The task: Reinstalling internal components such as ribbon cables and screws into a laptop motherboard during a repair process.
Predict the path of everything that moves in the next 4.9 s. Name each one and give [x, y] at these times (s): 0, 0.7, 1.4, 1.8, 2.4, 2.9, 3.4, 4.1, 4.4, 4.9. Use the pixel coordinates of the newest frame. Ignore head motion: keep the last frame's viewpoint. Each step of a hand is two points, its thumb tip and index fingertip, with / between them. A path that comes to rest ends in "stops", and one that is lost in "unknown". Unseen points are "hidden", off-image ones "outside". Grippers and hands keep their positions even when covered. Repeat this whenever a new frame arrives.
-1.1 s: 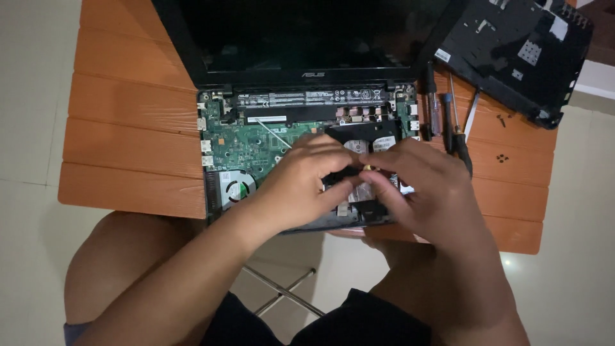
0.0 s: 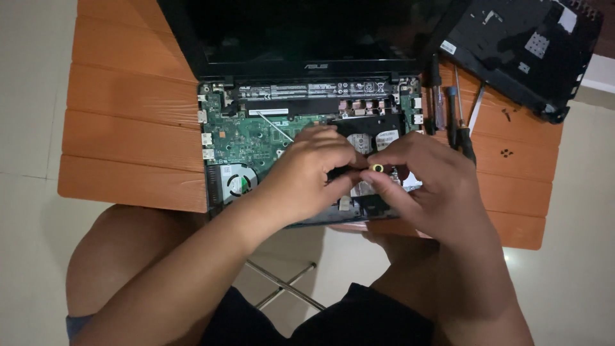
black screwdriver with yellow cap: [361, 170] [362, 172] [361, 172] [362, 173] [362, 172] [359, 174] [348, 152] [288, 80] [277, 80] [318, 141]
left hand: [366, 179]/[363, 172] [361, 182]/[368, 174] [363, 185]/[369, 171] [361, 182]/[370, 171] [366, 184]/[365, 172] [367, 184]/[355, 173] [361, 164]/[351, 155] [295, 82]/[298, 78] [276, 79]/[298, 83] [321, 157]/[320, 137]
right hand: [363, 176]/[372, 163] [365, 178]/[377, 167] [363, 178]/[377, 167] [363, 179]/[379, 166] [363, 177]/[377, 166] [359, 181]/[374, 168] [395, 162]/[400, 137] [400, 146]/[406, 150] [426, 125]/[409, 122] [386, 166]/[368, 130]

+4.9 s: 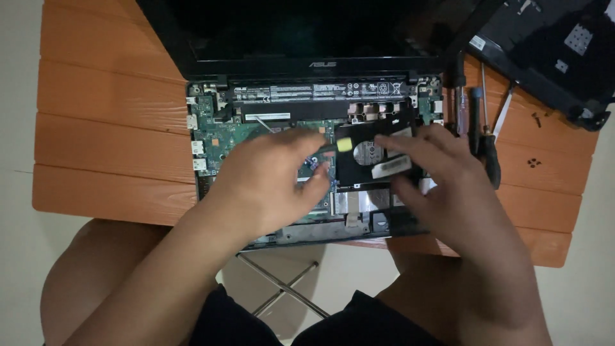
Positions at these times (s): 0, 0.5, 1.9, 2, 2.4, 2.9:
black screwdriver with yellow cap: [322, 150] [308, 156] [290, 149] [290, 149] [288, 149] [301, 142]
screwdriver with clear blue handle: [291, 147] [291, 138] [280, 128] [280, 129] [280, 127] [276, 122]
black hard drive cover sheet with white labels: [375, 152] [377, 142] [373, 138] [374, 138] [374, 141] [377, 148]
left hand: [326, 170]/[324, 144] [305, 176]/[298, 176] [287, 157]/[279, 169] [288, 157]/[281, 168] [291, 157]/[283, 162] [300, 158]/[299, 153]
right hand: [399, 179]/[380, 139] [385, 157]/[394, 133] [394, 149]/[397, 133] [394, 149]/[398, 133] [393, 152]/[399, 131] [406, 184]/[409, 145]

